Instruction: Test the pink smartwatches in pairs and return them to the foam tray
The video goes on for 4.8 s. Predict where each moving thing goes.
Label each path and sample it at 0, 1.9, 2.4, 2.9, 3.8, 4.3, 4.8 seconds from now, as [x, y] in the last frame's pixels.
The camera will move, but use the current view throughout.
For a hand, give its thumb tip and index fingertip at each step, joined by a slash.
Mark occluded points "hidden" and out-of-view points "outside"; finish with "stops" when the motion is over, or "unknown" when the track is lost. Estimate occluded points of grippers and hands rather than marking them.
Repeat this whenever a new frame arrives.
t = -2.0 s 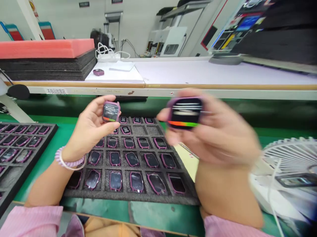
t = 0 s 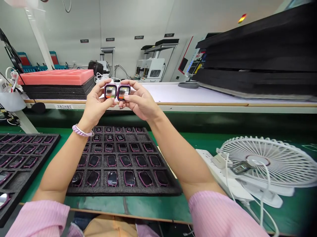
pink smartwatch: [110, 92] [109, 128] [110, 122] [111, 117] [133, 136] stops
pink smartwatch: [124, 92] [131, 129] [141, 127] [149, 125] [146, 133] [143, 135] [140, 137]
left hand: [116, 101]/[111, 81] [108, 130]/[106, 119] unknown
right hand: [123, 96]/[120, 84] [134, 131]/[131, 120] unknown

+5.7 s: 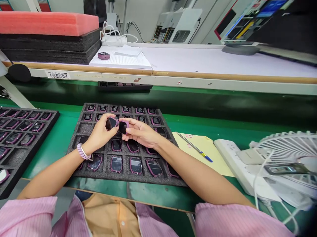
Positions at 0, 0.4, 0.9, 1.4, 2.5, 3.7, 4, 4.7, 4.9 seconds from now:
pink smartwatch: [111, 123] [110, 123] [113, 124] [114, 124] [115, 124] [115, 122] [118, 121] [121, 124] [121, 124]
right hand: [125, 130]/[118, 120] [126, 132]/[117, 122] [127, 134]/[119, 124] [127, 134]/[120, 123] [128, 134]/[120, 123] [127, 128]/[120, 119] [127, 127]/[125, 120] stops

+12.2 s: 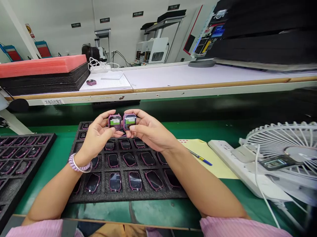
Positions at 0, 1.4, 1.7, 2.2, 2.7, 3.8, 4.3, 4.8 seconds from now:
pink smartwatch: [115, 122] [115, 90] [114, 74] [110, 106] [110, 120] [56, 127] hidden hidden
pink smartwatch: [130, 122] [133, 87] [138, 71] [131, 106] [127, 121] [186, 116] [139, 120] [106, 122]
left hand: [119, 127]/[115, 111] [122, 102]/[114, 75] [130, 86]/[114, 54] [125, 116]/[111, 87] [121, 126]/[110, 105] [83, 135]/[81, 108] unknown
right hand: [127, 130]/[125, 114] [131, 87]/[126, 79] [135, 90]/[128, 59] [132, 121]/[124, 93] [124, 126]/[120, 109] [160, 119]/[143, 106] unknown

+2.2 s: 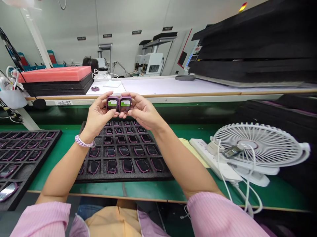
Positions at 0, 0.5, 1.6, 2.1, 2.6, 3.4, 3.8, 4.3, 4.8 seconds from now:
pink smartwatch: [112, 104] [111, 114] [83, 112] hidden hidden [87, 141] stops
pink smartwatch: [125, 104] [123, 114] [153, 109] [129, 111] [109, 113] [97, 138] [98, 142] hidden hidden
pink smartwatch: [108, 140] [108, 140] [108, 140] [108, 140] [108, 140] [108, 140] [108, 140] [110, 132] [110, 130]
pink smartwatch: [121, 140] [121, 140] [121, 140] [121, 140] [121, 140] [121, 140] [121, 140] [118, 136] [118, 130]
left hand: [122, 110]/[113, 93] [119, 118]/[112, 105] [97, 117]/[95, 103] unknown
right hand: [126, 114]/[121, 96] [121, 118]/[119, 107] [141, 111]/[133, 105] unknown

